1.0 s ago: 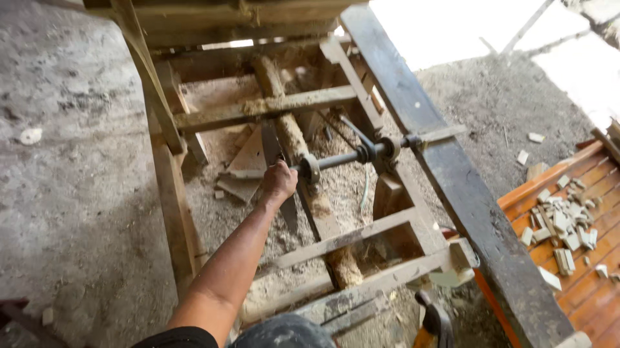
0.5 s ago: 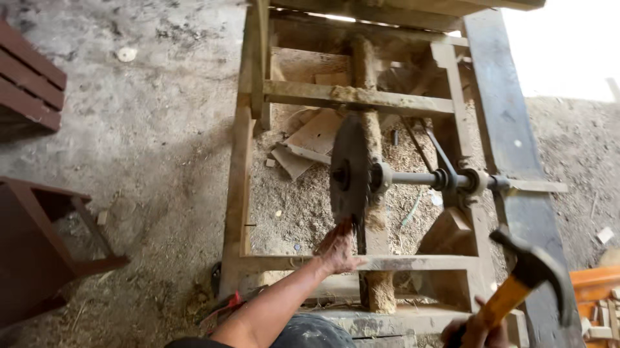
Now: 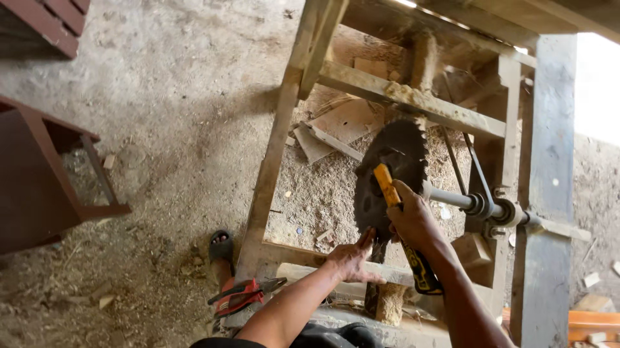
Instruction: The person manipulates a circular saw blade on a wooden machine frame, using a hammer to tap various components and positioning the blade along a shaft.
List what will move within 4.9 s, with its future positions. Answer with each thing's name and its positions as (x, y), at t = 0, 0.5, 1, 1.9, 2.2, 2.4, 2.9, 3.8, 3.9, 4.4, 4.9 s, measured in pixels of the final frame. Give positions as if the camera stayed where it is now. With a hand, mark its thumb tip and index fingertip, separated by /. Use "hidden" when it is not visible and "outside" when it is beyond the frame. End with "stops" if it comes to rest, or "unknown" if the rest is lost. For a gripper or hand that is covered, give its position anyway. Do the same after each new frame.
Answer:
claw hammer with yellow and black handle: (391, 193) (389, 170) (408, 140) (484, 280) (444, 332) (444, 332) (444, 324) stops
small dark metal nut: (377, 181) (377, 181) (377, 181) (377, 181) (377, 181) (377, 181) (377, 181) (362, 181) stops
left hand: (379, 290)/(372, 229) (378, 286)/(364, 231) (379, 284)/(368, 234) (379, 264)/(372, 222) (348, 228)/(338, 206) (351, 211)/(339, 192) (363, 172)/(357, 184) (366, 166)/(362, 178) (375, 170)/(373, 181) (372, 169)/(369, 175) (363, 150)/(364, 155)
right hand: (391, 204)/(399, 171) (394, 178)/(392, 160) (406, 154)/(406, 129) (477, 298)/(465, 304) (434, 341)/(429, 347) (433, 344)/(445, 341) (414, 296)/(429, 289) (397, 250)/(409, 247) (397, 251)/(409, 247) (397, 251)/(407, 247) (395, 253)/(398, 253)

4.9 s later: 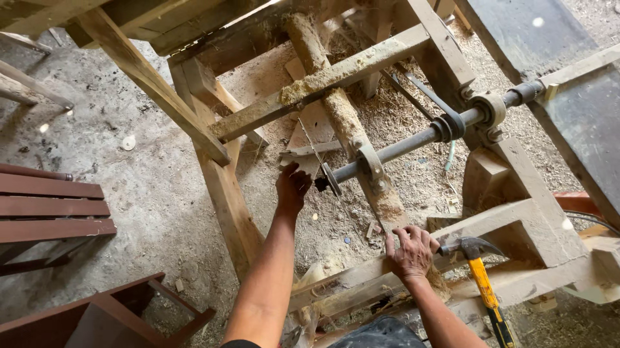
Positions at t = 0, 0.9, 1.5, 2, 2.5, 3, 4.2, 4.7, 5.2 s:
small dark metal nut: (322, 183) (328, 178) (333, 177) (333, 177) (336, 179) (337, 178) (337, 176) (339, 177) (328, 189)
left hand: (294, 163)/(301, 164) (307, 169)/(313, 181) (316, 168)/(326, 175) (312, 172)/(318, 172) (318, 172)/(322, 170) (319, 172)/(326, 175) (320, 171)/(334, 179) (316, 172)/(326, 178) (297, 175)/(305, 177)

